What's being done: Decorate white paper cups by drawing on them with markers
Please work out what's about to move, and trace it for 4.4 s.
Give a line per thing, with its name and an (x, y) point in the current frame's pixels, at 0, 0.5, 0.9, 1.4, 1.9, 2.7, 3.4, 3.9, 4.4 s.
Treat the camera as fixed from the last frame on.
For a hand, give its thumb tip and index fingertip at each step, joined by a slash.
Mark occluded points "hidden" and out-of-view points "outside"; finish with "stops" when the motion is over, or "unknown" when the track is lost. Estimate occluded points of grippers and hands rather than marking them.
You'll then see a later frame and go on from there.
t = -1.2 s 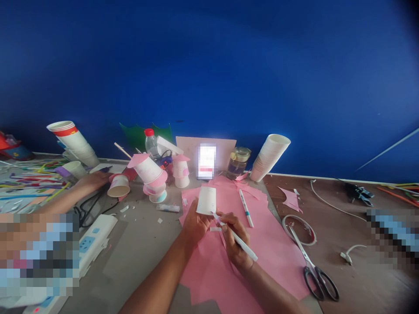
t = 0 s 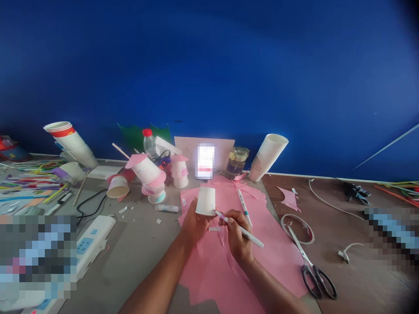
white marker with pink tip: (240, 229) (239, 228) (239, 230) (239, 230) (241, 226) (240, 225) (239, 223) (240, 218) (237, 201)
left hand: (198, 196)/(210, 199) (198, 195)/(209, 199) (198, 195)/(210, 200) (198, 196)/(210, 200) (198, 196)/(209, 198) (193, 196)/(204, 197) (192, 196)/(201, 197) (195, 195)/(202, 198) (192, 194)/(199, 196)
right hand: (229, 217)/(224, 219) (229, 217)/(223, 218) (228, 218)/(223, 220) (228, 219)/(223, 221) (235, 214)/(228, 215) (233, 216)/(227, 213) (230, 215)/(227, 214) (231, 208)/(227, 211) (232, 192)/(226, 187)

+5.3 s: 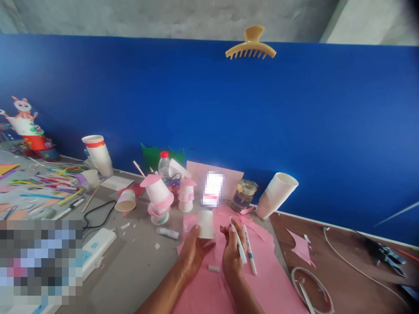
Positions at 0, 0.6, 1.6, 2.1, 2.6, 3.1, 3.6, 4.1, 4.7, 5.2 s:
white marker with pink tip: (238, 242) (227, 250) (223, 253) (221, 252) (222, 252) (223, 251) (224, 250) stops
left hand: (201, 224)/(204, 226) (193, 220)/(197, 223) unknown
right hand: (233, 228)/(231, 221) (219, 237)/(214, 239) (214, 241)/(209, 243) (213, 240)/(208, 242) (213, 240)/(208, 243) (215, 239)/(210, 243) stops

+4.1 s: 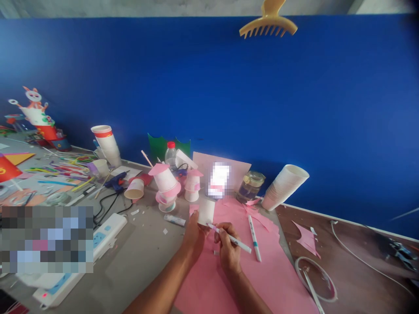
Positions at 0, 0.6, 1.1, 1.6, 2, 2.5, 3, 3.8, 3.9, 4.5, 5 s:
left hand: (199, 209)/(203, 215) (198, 209)/(203, 212) (198, 209)/(203, 211) (198, 209)/(203, 210) (199, 209)/(202, 213) (198, 209)/(203, 213) (198, 209)/(203, 210) (198, 209)/(202, 209) (198, 210)/(202, 210) (205, 215)/(211, 211) (207, 218)/(211, 207)
right hand: (220, 226)/(216, 231) (223, 226)/(219, 229) (222, 226)/(218, 229) (221, 226)/(218, 230) (223, 225)/(219, 229) (223, 225)/(220, 229) (221, 226)/(218, 230) (226, 226)/(223, 218) (221, 228)/(219, 220) (224, 226)/(227, 214) (225, 224)/(227, 214)

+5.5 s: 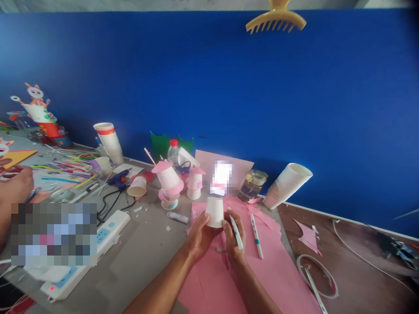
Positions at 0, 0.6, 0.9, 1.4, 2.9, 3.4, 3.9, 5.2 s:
white marker with pink tip: (236, 231) (226, 234) (230, 233) (234, 233) (237, 237) stops
right hand: (225, 220)/(227, 212) (219, 227)/(220, 215) (221, 225)/(222, 213) (226, 223)/(228, 211) (228, 225)/(224, 222) stops

